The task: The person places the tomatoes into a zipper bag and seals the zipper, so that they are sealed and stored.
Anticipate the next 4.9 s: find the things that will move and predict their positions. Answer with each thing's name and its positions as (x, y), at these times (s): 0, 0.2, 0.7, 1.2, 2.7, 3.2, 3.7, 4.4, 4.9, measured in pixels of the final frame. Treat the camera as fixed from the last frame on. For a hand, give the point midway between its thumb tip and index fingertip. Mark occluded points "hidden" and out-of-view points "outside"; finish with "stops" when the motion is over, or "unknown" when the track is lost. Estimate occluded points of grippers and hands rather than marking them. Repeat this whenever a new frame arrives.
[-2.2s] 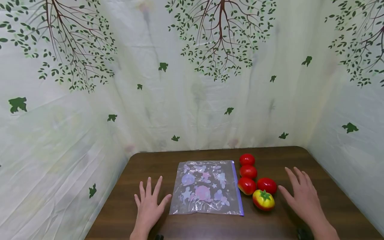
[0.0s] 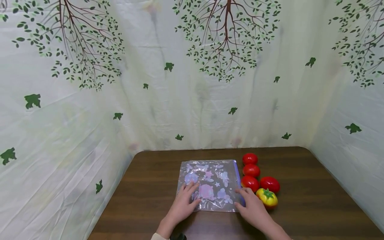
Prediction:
clear zipper bag with purple seal: (209, 186) (209, 186) (209, 189) (208, 189) (202, 181) (201, 182) (201, 182) (197, 180) (196, 181)
left hand: (194, 191) (194, 195) (194, 197) (192, 196) (216, 170) (221, 170) (219, 169) (215, 169) (214, 168)
right hand: (227, 198) (227, 197) (231, 196) (228, 191) (223, 174) (222, 174) (222, 172) (233, 170) (239, 179)

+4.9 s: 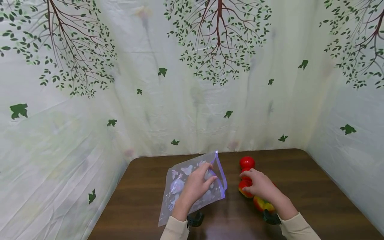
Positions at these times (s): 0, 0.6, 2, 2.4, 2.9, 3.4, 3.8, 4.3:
clear zipper bag with purple seal: (191, 187) (191, 187) (191, 187) (192, 188) (196, 190) (199, 190) stops
red and yellow tomato: (246, 189) (245, 189) (245, 184) (245, 177) (239, 172) (231, 175) (228, 177) (211, 195)
right hand: (235, 184) (235, 190) (235, 184) (235, 176) (231, 169) (225, 172) stops

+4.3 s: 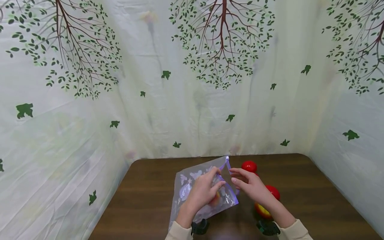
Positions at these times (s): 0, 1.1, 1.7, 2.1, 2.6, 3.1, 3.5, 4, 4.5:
red and yellow tomato: (214, 197) hidden hidden hidden hidden hidden (186, 198) stops
right hand: (225, 175) (228, 176) (231, 175) (236, 175) (242, 175) (247, 182) (250, 188) (252, 196) (256, 203)

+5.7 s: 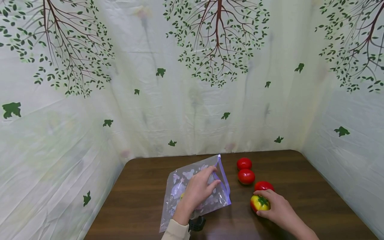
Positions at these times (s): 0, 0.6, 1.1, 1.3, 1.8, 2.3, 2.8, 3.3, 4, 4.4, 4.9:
yellow-topped tomato with green stem: (260, 204) (260, 204) (258, 204) (258, 204) (257, 202) (255, 197) (251, 194) (248, 190) (247, 184) (242, 181) (236, 179)
right hand: (249, 203) (248, 204) (247, 204) (246, 204) (245, 202) (243, 196) (240, 192) (238, 188) (235, 183) (232, 179) (226, 177)

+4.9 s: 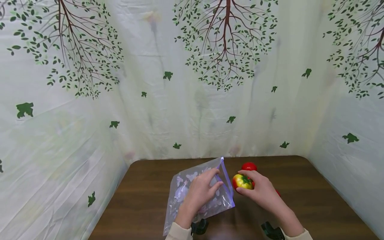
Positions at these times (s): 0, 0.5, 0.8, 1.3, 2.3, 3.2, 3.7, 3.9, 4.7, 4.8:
yellow-topped tomato with green stem: (242, 183) (237, 180) (234, 179) (231, 180) (228, 182) (224, 185) (213, 195) (209, 198) stops
right hand: (231, 180) (226, 177) (224, 176) (222, 177) (219, 179) (218, 181) (217, 183) (217, 184) (220, 182) (220, 182)

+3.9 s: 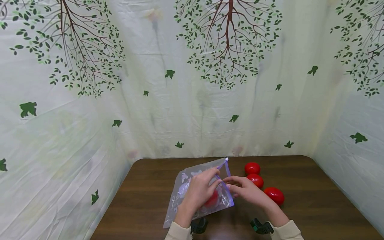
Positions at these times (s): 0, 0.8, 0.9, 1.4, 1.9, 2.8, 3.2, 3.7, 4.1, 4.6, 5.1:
right hand: (219, 184) (222, 182) (222, 182) (225, 180) (228, 178) (235, 175) (240, 173) (248, 173) (252, 176) (254, 182) (258, 190)

